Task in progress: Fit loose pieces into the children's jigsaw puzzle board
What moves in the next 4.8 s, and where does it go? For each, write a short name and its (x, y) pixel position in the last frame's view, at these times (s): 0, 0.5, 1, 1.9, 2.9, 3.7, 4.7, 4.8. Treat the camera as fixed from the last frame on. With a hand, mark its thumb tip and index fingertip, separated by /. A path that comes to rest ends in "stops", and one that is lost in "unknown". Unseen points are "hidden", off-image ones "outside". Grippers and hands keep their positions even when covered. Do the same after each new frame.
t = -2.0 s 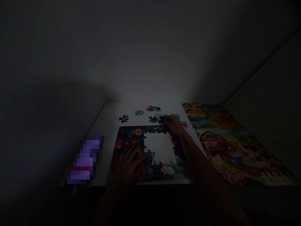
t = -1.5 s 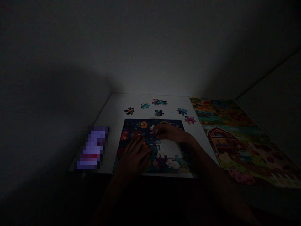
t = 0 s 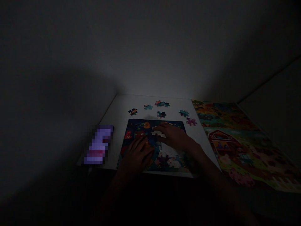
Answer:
navy and orange puzzle piece: (133, 112) (133, 112) (133, 112) (133, 112) (133, 112) (139, 107) (144, 110) (141, 111)
left hand: (150, 154)/(153, 148) (150, 152)/(153, 144) (150, 153)/(153, 143) (138, 151)/(142, 143) (135, 148)/(139, 139) stops

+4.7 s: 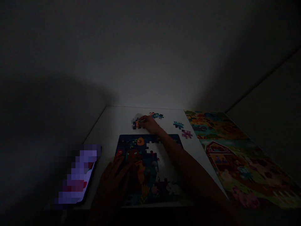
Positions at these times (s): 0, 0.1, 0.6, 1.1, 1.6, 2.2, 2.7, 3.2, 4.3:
dark blue-green puzzle piece: (156, 127) (156, 127) (156, 127) (156, 127) (155, 141) (150, 144) (163, 130) stops
turquoise puzzle piece: (178, 125) (178, 125) (178, 125) (178, 125) (178, 125) (178, 125) (178, 126) (177, 126) (154, 147)
right hand: (138, 124)/(138, 122) (136, 124)/(135, 121) (155, 131)/(158, 124) (155, 129)/(158, 126) (153, 141)/(153, 135) (151, 148)/(147, 143) (169, 125)/(166, 120) (176, 128)/(178, 125) (152, 145)/(150, 143)

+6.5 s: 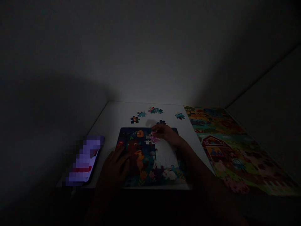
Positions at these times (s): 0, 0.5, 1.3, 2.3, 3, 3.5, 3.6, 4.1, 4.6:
pink puzzle piece: (153, 137) (151, 136) (150, 138) (171, 119) (172, 116) stops
light teal patterned puzzle piece: (142, 114) (142, 114) (142, 114) (142, 114) (143, 117) (158, 135) (160, 129) (169, 112) hidden
right hand: (153, 136)/(152, 131) (151, 135)/(149, 133) (151, 135)/(150, 133) (173, 115)/(175, 116) (143, 119)/(144, 115) (159, 134)/(159, 129) (161, 131)/(159, 126) (171, 110)/(169, 107) (151, 113)/(154, 109)

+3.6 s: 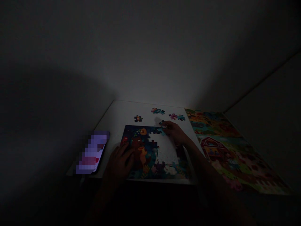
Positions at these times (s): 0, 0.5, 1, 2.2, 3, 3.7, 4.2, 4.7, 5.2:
light teal patterned puzzle piece: (162, 129) (171, 113) hidden (169, 113) stops
pink and teal puzzle piece: (155, 110) (155, 110) (154, 110) (153, 138) (156, 132) (157, 131) (157, 129) (158, 128) (153, 117)
right hand: (163, 130)/(162, 126) (172, 112)/(171, 109) (153, 114)/(156, 110) (151, 135)/(148, 134) (157, 132)/(157, 128) (159, 130)/(158, 126) (159, 129)/(159, 126) (159, 127)/(160, 128) (155, 115)/(154, 113)

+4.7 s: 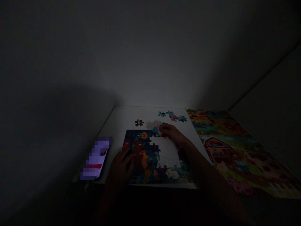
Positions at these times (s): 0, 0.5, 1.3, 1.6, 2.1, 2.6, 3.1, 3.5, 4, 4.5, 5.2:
navy and orange puzzle piece: (139, 122) (139, 122) (155, 138) (156, 137) (155, 139) (155, 141) (155, 141) (155, 140) (155, 142) (155, 141) (153, 139)
pink and teal puzzle piece: (158, 131) (154, 120) stops
left hand: (132, 160)/(135, 154) (130, 161)/(134, 153) (132, 160)/(135, 154) (132, 160)/(135, 154) (132, 160)/(135, 154) (132, 160)/(135, 155) (132, 159)/(136, 155) (132, 159)/(135, 154) (133, 159)/(135, 154) (133, 160)/(135, 154) (134, 159)/(134, 148)
right hand: (159, 130)/(160, 130) (155, 118)/(154, 115) (154, 140)/(153, 136) (155, 137)/(151, 134) (154, 139)/(149, 137) (153, 143)/(149, 139) (155, 137)/(152, 134) (156, 136)/(153, 136) (155, 139)/(153, 139) (154, 140)/(152, 143) (168, 124)/(168, 121)

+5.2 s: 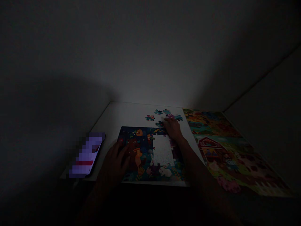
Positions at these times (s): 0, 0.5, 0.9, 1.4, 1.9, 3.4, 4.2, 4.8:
light teal patterned puzzle piece: (167, 112) (167, 112) (167, 112) (167, 112) (167, 112) (168, 112) (155, 154) (155, 154)
left hand: (128, 157)/(129, 145) (124, 160)/(128, 154) (127, 162)/(132, 156) (139, 159)/(140, 150) (138, 159)/(140, 149) (135, 157)/(137, 151) stops
right hand: (164, 123)/(164, 120) (161, 126)/(165, 122) (166, 121)/(168, 120) (170, 123)/(167, 121) (176, 122)/(177, 119) (166, 113)/(171, 111) (154, 157)/(151, 155) (155, 155)/(150, 155)

